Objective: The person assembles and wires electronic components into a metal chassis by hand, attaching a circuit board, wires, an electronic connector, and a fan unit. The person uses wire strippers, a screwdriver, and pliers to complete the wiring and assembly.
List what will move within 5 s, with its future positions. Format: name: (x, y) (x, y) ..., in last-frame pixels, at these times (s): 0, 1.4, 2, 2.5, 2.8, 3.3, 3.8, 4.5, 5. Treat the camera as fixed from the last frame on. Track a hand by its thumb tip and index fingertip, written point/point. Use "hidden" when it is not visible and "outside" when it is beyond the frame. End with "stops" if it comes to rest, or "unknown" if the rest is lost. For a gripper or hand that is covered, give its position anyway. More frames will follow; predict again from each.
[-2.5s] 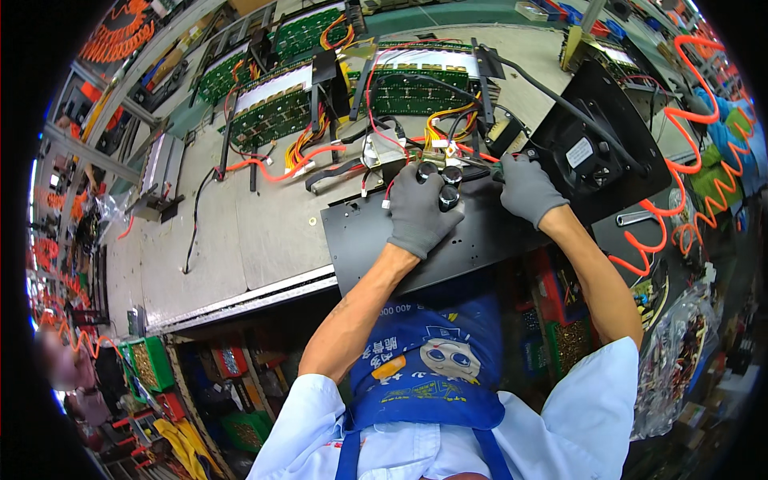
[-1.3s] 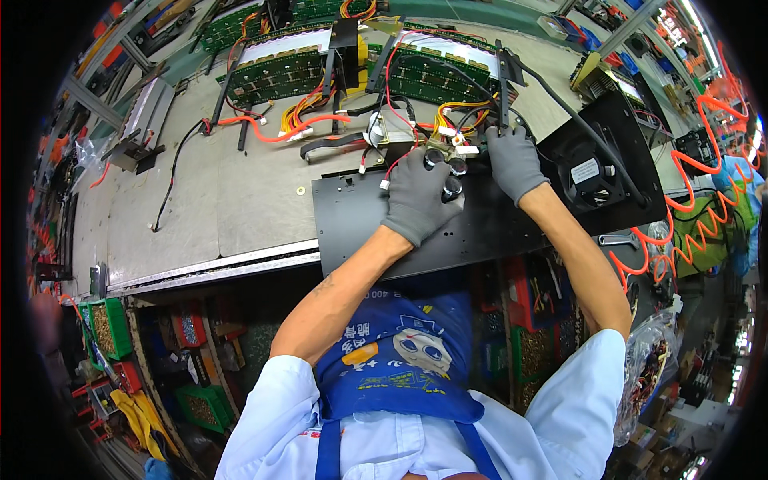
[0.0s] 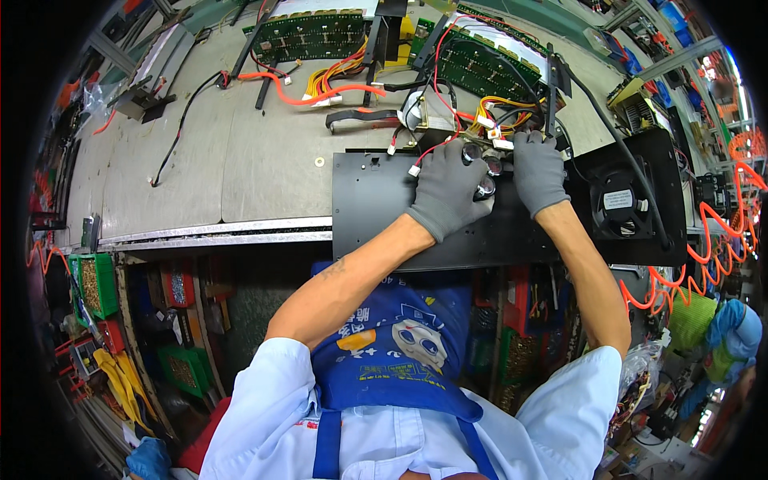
small circuit board with black capacitors: (478, 166) (469, 160) (470, 155) (513, 251) (566, 330) (617, 347) (624, 352) stops
green-handled pliers: hidden hidden (515, 163) (541, 303) (574, 373) (601, 382) (622, 388) (582, 304) (605, 331)
left hand: (487, 197)/(479, 169) (478, 190)/(471, 163) (479, 190)/(469, 164) (501, 288)/(507, 264) (542, 365)/(567, 347) (574, 376)/(601, 362) (456, 181)/(461, 154) (364, 128)/(348, 113) (395, 75)/(415, 57)
right hand: (526, 153)/(526, 143) (520, 157)/(515, 139) (518, 189)/(527, 171) (521, 302)/(518, 293) (564, 360)/(561, 343) (619, 361)/(619, 356) (615, 366)/(614, 365) (565, 296)/(572, 287) (614, 317)/(615, 309)

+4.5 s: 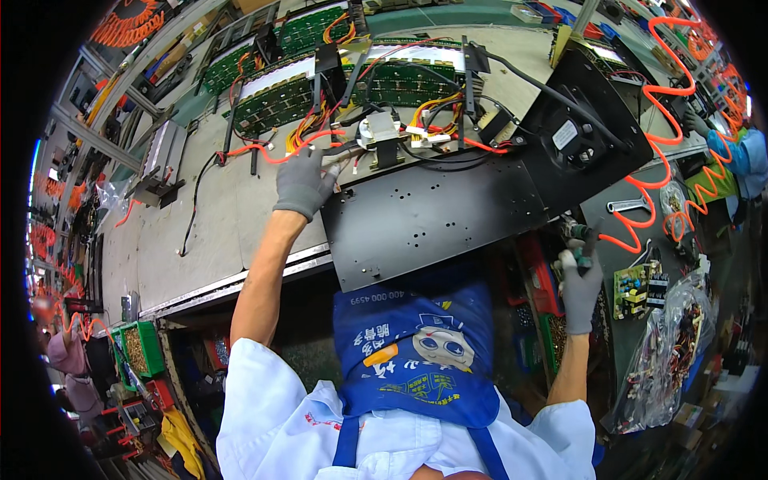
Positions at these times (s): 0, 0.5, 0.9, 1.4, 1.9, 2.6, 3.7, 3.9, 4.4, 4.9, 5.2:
green-handled pliers: (583, 252) (622, 271) (636, 262) (628, 254) (620, 245) stops
thin red wire with white plug: (366, 70) (366, 70) (367, 95) outside outside (409, 12) outside (314, 1) (492, 184) (689, 338) hidden
left hand: (337, 167)/(321, 159) (327, 114)/(336, 95) (340, 165)/(328, 166) outside outside (362, 60)/(362, 50) (374, 77)/(377, 69) (346, 57)/(346, 52) (527, 255)/(536, 217) (503, 272)/(513, 257) (452, 255)/(457, 237)
right hand: (567, 252)/(572, 242) (629, 256)/(628, 249) (636, 247)/(642, 244) (617, 232)/(626, 223) (471, 57)/(481, 48) (475, 56)/(483, 56) (451, 17)/(454, 10) (408, 26)/(403, 17) (556, 238)/(559, 226) (689, 353)/(694, 365) (688, 349)/(691, 363)

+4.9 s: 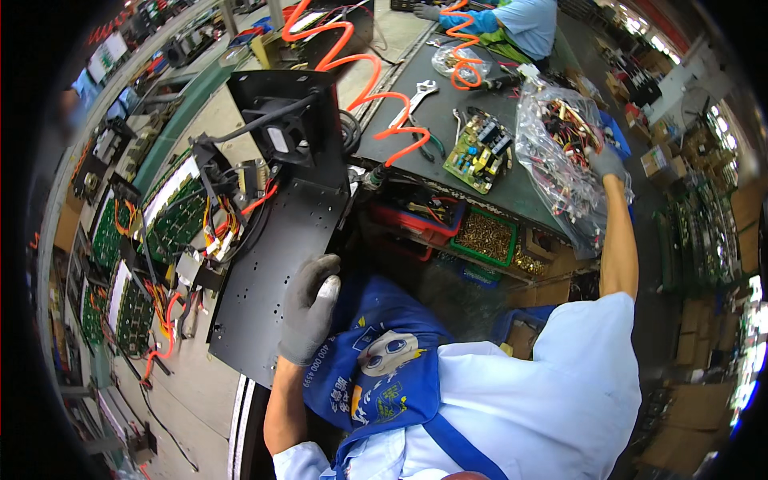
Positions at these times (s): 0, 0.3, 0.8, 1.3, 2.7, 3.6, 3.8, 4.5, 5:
large metal transformer with thick leads: (198, 270) (198, 270) (203, 262) (201, 269) (255, 327) (242, 356) (275, 357) (476, 321) (476, 315)
small transformer with black cable: (252, 178) (252, 178) (252, 178) (252, 180) (280, 225) (490, 247) (515, 278) (504, 383) (444, 437)
left hand: (334, 280)/(335, 259) (298, 304)/(293, 286) (202, 249)/(177, 254) (191, 247)/(184, 257) (272, 337)/(221, 330) (206, 367)/(201, 340) (234, 375)/(231, 328) (469, 313)/(470, 276) (479, 284)/(497, 291)
right hand: (593, 139)/(609, 141) (588, 138)/(604, 143) (324, 177)/(318, 158) (251, 174)/(255, 159) (288, 235)/(280, 193) (491, 254)/(495, 221) (517, 277)/(521, 260) (517, 384)/(517, 378) (453, 434)/(456, 436)

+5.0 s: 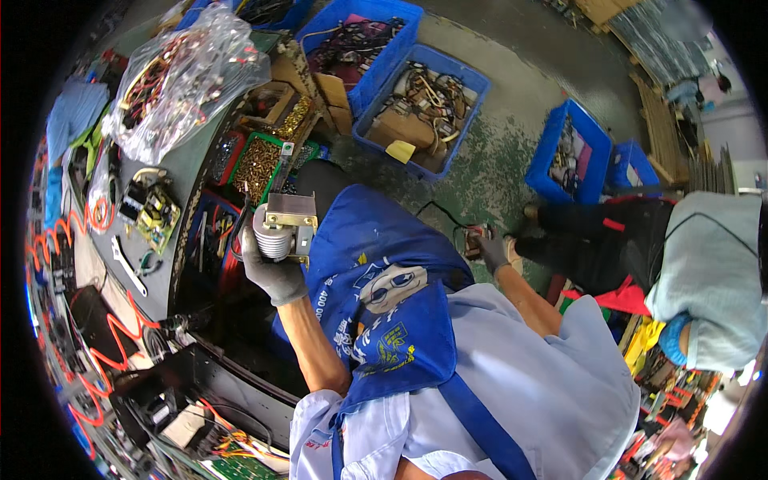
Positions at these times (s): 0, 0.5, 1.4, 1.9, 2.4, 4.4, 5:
large metal transformer with thick leads: (286, 228) (326, 199) (362, 182) (359, 176) (380, 150) hidden hidden
small transformer with black cable: (476, 240) (513, 234) (411, 111) (394, 123) (398, 114) stops
left hand: (242, 234)/(256, 206) (285, 191)/(292, 175) (346, 170)/(336, 165) (349, 165)/(333, 167) (384, 150)/(364, 134) (446, 137)/(438, 124) (468, 149)/(457, 137)
right hand: (474, 230)/(482, 223) (510, 232)/(526, 224) (405, 125)/(416, 109) (393, 135)/(391, 123) (391, 130)/(393, 142) (585, 191)/(592, 199) (482, 113)/(486, 109)

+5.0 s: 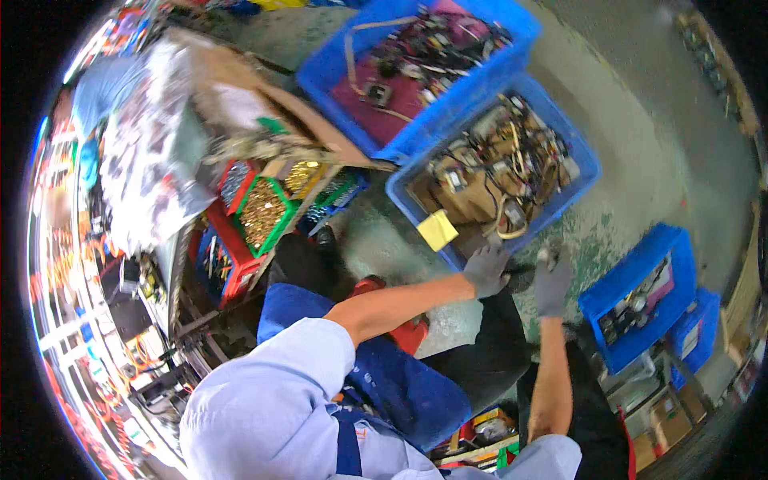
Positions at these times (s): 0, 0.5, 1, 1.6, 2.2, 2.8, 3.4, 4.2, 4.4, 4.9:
left hand: (508, 278)/(507, 251) (372, 307)/(365, 281) (317, 362)/(312, 340) (263, 383)/(255, 370) (250, 419)/(243, 410) (250, 435)/(242, 428) (248, 448)/(241, 445) (259, 459)/(254, 455) (260, 451)/(255, 447) (261, 449)/(256, 445)
right hand: (546, 253)/(559, 241) (300, 367)/(296, 349) outside (231, 473)/(215, 461) outside (272, 463)/(261, 454) (274, 463)/(262, 456) (280, 452)/(274, 442) (280, 448)/(273, 439) (287, 441)/(282, 430)

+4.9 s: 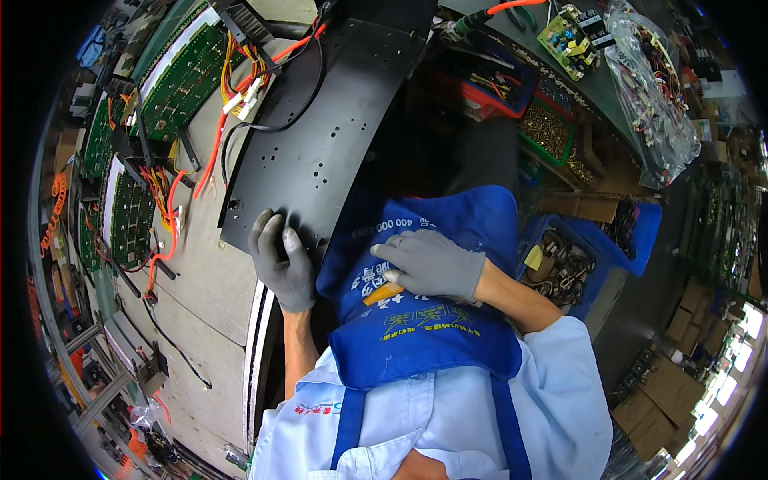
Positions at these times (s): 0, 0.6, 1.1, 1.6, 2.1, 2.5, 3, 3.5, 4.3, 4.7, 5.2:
orange and black cable with connector: (151, 295) (151, 295) (151, 295) (151, 295) (151, 295) (151, 295) (151, 295) (151, 295) (155, 285) (169, 301) (207, 345)
left hand: (286, 232)/(278, 217) (286, 232)/(277, 217) (287, 234)/(277, 219) (289, 233)/(279, 220) (290, 230)/(280, 215) (294, 232)/(283, 219) (301, 227)/(287, 214) (352, 227)/(328, 204) (161, 299)/(148, 292) (168, 308)/(158, 306) (210, 332)/(208, 343)
right hand: (390, 276)/(380, 251) (397, 267)/(388, 244) (386, 269)/(376, 245) (390, 269)/(381, 247) (375, 268)/(366, 248) (386, 255)/(373, 234) (372, 148)/(366, 144) (382, 104)/(372, 101) (347, 128)/(339, 120) (423, 108)/(416, 98) (501, 14)/(509, 8)

